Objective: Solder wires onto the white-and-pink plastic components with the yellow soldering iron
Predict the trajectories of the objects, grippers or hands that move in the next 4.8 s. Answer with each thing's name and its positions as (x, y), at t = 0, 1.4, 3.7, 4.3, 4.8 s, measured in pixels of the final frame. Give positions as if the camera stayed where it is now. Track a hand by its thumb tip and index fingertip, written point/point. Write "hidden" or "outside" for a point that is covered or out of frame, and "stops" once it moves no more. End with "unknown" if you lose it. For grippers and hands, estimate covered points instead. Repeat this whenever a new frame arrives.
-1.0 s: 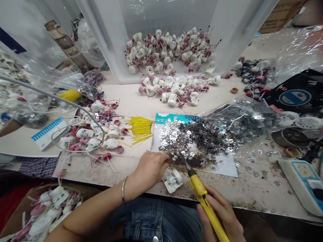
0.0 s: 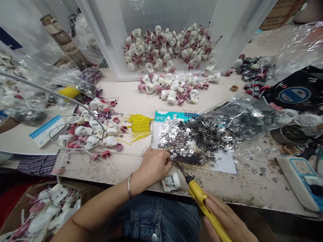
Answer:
yellow soldering iron: (199, 196) (209, 179) hidden (179, 179) (188, 167)
white-and-pink plastic component: (172, 182) (171, 182) (171, 182) (168, 182) (173, 170)
short yellow wire: hidden (145, 128) hidden (161, 157) hidden
left hand: (168, 161)/(168, 166) (149, 134)/(152, 137) (177, 162)/(176, 164) (158, 158)/(164, 154) (170, 176)/(172, 178)
right hand: (207, 211)/(208, 200) (201, 184)/(203, 191) unknown

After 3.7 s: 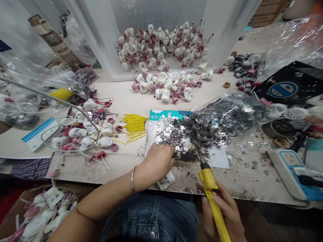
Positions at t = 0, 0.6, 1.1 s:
yellow soldering iron: hidden (173, 176) (181, 164)
white-and-pink plastic component: (167, 180) (164, 180) (168, 168)
left hand: (172, 159)/(171, 162) (151, 156)/(157, 153) (164, 174)/(166, 175)

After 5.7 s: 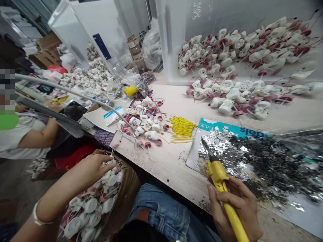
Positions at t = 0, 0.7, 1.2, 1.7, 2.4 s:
yellow soldering iron: (220, 180) (260, 197) (277, 212) (256, 205) (227, 184)
white-and-pink plastic component: hidden (217, 95) (224, 99) (211, 178) (209, 176)
left hand: (116, 164)/(114, 167) (226, 110)/(226, 101) (218, 101)/(232, 92) (210, 173)/(222, 173) (191, 174)/(192, 177)
right hand: (208, 187)/(214, 198) (244, 203)/(254, 222) (259, 215)/(266, 235) (240, 209)/(246, 224) (212, 187)/(218, 193)

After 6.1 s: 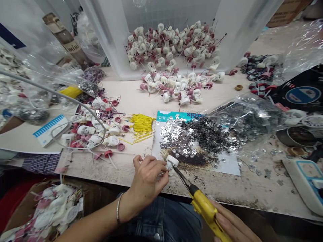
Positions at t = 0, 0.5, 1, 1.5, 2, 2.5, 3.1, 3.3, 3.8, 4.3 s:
yellow soldering iron: hidden (181, 163) (199, 175) (200, 185) (197, 193) (196, 195) (190, 195) (189, 195) (180, 179) (207, 156)
white-and-pink plastic component: (172, 164) (170, 165) (176, 177) (175, 175) (174, 177) (171, 180) (169, 183) (168, 183) (168, 182) (175, 180)
small silver metal contact: hidden hidden hidden hidden hidden (165, 160) (166, 160) (166, 160) (169, 159) (172, 159)
left hand: (165, 170)/(166, 174) (162, 175)/(168, 175) (171, 156)/(173, 159) (169, 158)/(168, 162) (162, 162)/(164, 166) (161, 163)/(161, 168) (161, 164)/(160, 170) (162, 164)/(161, 170) (162, 164)/(161, 170) (170, 163)/(169, 163)

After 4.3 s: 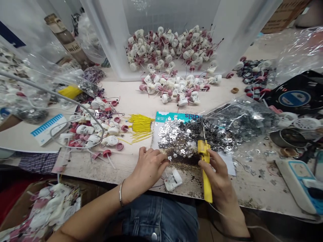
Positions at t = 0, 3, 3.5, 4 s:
yellow soldering iron: (204, 157) (212, 202) (206, 187) (191, 182)
left hand: (168, 162)/(167, 163) (175, 156)/(174, 161) (175, 161)/(173, 165) (182, 171)/(185, 169)
right hand: (203, 169)/(195, 163) (212, 218)/(231, 215) (201, 201)/(205, 200) (181, 188)/(186, 197)

